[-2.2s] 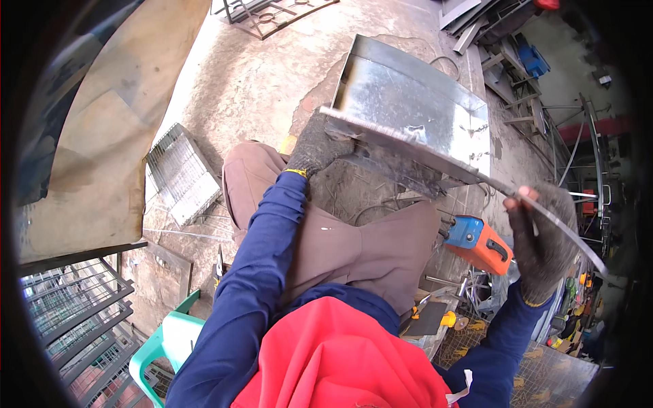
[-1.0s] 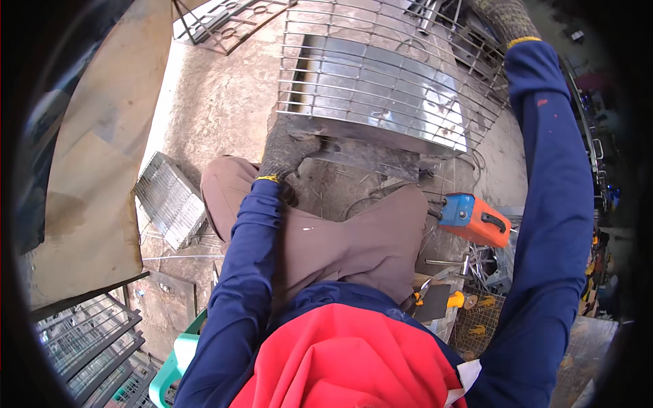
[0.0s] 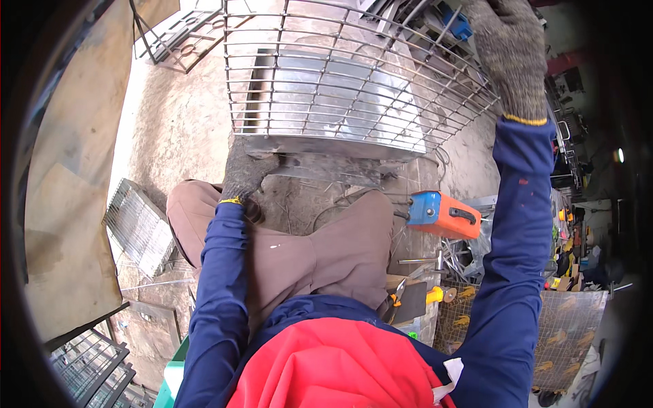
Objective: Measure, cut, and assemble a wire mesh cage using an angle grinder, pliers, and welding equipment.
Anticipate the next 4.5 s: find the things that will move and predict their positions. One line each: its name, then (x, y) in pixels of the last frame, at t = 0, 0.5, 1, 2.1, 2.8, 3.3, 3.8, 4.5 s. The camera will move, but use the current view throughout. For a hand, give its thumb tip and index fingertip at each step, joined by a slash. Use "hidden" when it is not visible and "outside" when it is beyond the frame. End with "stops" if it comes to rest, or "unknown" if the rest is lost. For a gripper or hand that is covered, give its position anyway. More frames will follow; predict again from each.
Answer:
steel grill box with hinged wire grate and loop handle: (335, 104) (333, 105) (331, 104) (324, 137) (310, 134) (335, 120) (345, 133) (321, 125)
left hand: (272, 158)/(256, 138) (271, 157)/(255, 139) (280, 155)/(258, 133) (274, 164)/(288, 157) (273, 168)/(285, 162) (254, 143)/(260, 136) (244, 137)/(248, 136) (207, 148)/(231, 134)
right hand: outside outside (437, 97)/(420, 110) (344, 207)/(348, 196) (366, 112)/(359, 115) (395, 152)/(386, 146) (354, 166)/(345, 161) (280, 185)/(282, 160)

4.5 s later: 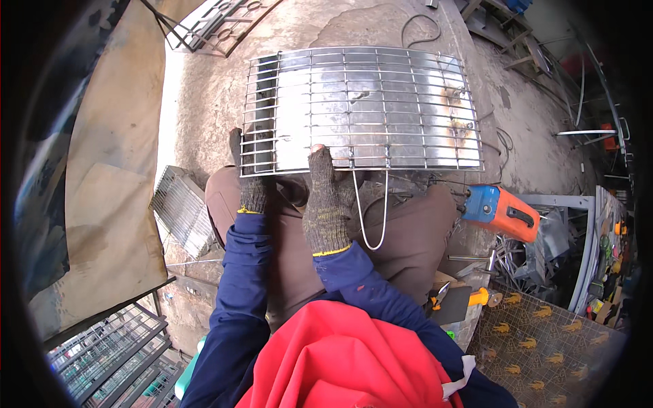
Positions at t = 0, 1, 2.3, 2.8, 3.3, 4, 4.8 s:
steel grill box with hinged wire grate and loop handle: (359, 112) (355, 110) (353, 120) (346, 118) (354, 105) (356, 104) (354, 115)
left hand: (234, 146)/(257, 130) (282, 187)/(278, 160) (317, 179)/(284, 136) (320, 178)/(279, 129) (322, 178)/(275, 125) (299, 165)/(281, 137) (304, 181)/(282, 143)
right hand: (316, 179)/(317, 152) (392, 208)/(387, 193) (460, 242)/(427, 203) unknown

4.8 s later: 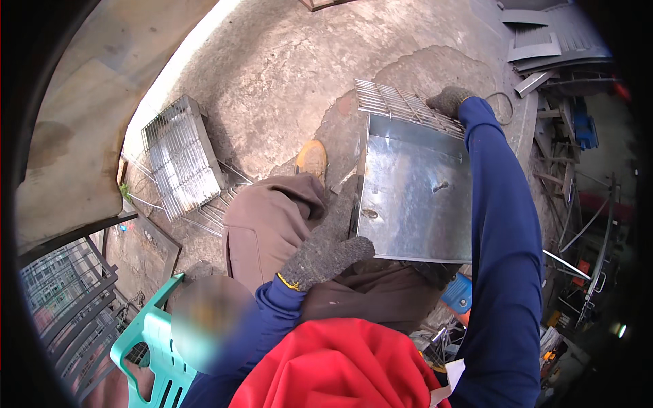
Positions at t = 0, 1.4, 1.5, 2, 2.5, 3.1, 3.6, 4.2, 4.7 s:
steel grill box with hinged wire grate and loop handle: (434, 192) (448, 198) (448, 197) (433, 210) (437, 211) (446, 206) (446, 246) (442, 203) (445, 206)
left hand: (366, 247)/(359, 183) (326, 172)/(365, 174) (337, 178)/(364, 176) (385, 174)/(390, 178) (384, 184)/(391, 183) (376, 159)/(393, 163) (365, 173)/(377, 175) (350, 167)/(368, 169) (363, 174)/(370, 172)
right hand: (437, 105)/(447, 102) (485, 308)/(486, 303) (477, 300)/(477, 292) (457, 299)/(437, 283) (459, 312)/(465, 278) (464, 291)/(462, 267) (553, 342)/(550, 321) (441, 322)/(435, 309) (423, 299)/(422, 288)

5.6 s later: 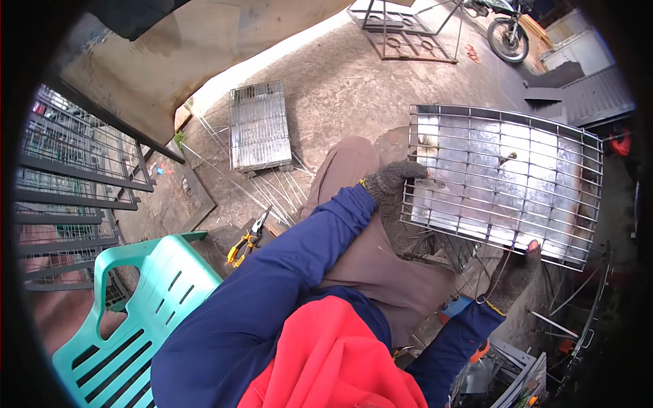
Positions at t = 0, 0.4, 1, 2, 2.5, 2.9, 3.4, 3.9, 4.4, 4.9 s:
steel grill box with hinged wire grate and loop handle: (505, 182) (444, 66) (267, 111) (255, 113) (256, 105) (289, 87) (335, 95) (333, 98) (348, 99) (349, 99)
left hand: (422, 167)/(432, 170) (345, 113)/(367, 106) (244, 162)/(247, 158) (240, 148)/(250, 145) (235, 138)/(245, 136) (269, 118)/(279, 117) (324, 109)/(326, 114) (318, 134)/(321, 147) (332, 152)/(330, 159) (340, 124)/(346, 132)
right hand: (532, 245)/(529, 229) (513, 214)/(507, 191) (436, 249)/(448, 238) (439, 243)/(451, 238) (438, 244)/(450, 238) (435, 243)/(451, 235) (436, 247)/(455, 236) (433, 244)/(452, 236) (434, 239)/(451, 233) (436, 251)/(455, 239)

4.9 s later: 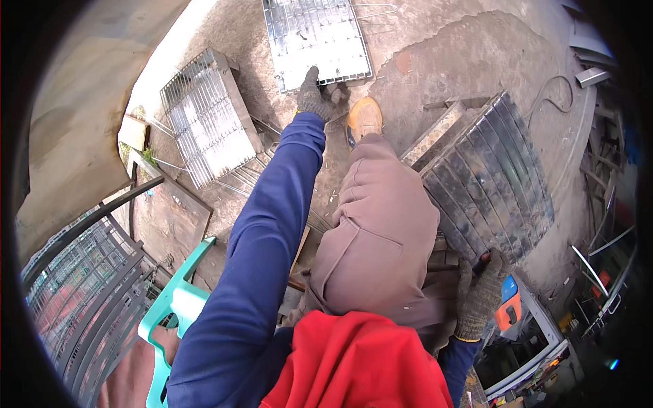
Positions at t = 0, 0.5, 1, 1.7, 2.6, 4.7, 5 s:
left hand: (317, 69)/(331, 75) (258, 93)/(263, 94) (500, 152)/(504, 102) (444, 155)/(443, 129) (480, 149)/(461, 94) (486, 122)/(458, 88) (487, 119)/(458, 68)
right hand: (469, 266)/(496, 253) (457, 263)/(486, 244) (426, 265)/(447, 251) (402, 249)/(401, 242) (428, 329)/(438, 321) (530, 214)/(535, 207) (531, 213)/(535, 209)

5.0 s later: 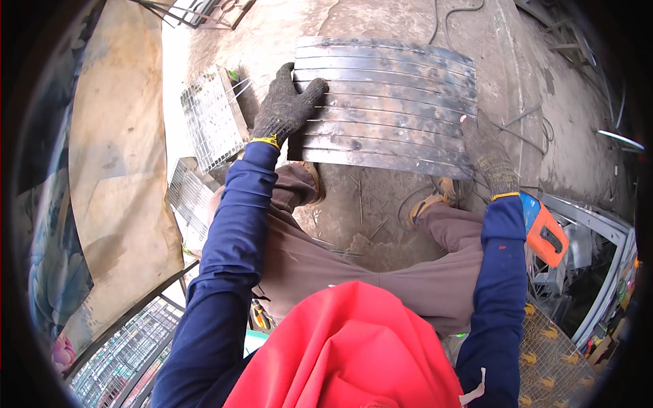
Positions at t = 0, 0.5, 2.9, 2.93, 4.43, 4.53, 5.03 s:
steel grill box with hinged wire grate and loop handle: (212, 118) (212, 118) (212, 118) (212, 118) (214, 94) (209, 98) (209, 98)
left hand: (325, 85)/(291, 71) (363, 97)/(352, 85) (210, 173)/(215, 166) (212, 171)/(217, 164) (258, 105)/(267, 103) (280, 113)/(283, 104) (204, 240)/(201, 250)
right hand: (461, 120)/(479, 114) (463, 113)/(478, 96) (510, 151)/(513, 129) (515, 153)/(519, 131) (503, 134)/(497, 146) (502, 131)/(500, 142) (512, 135)/(519, 133)

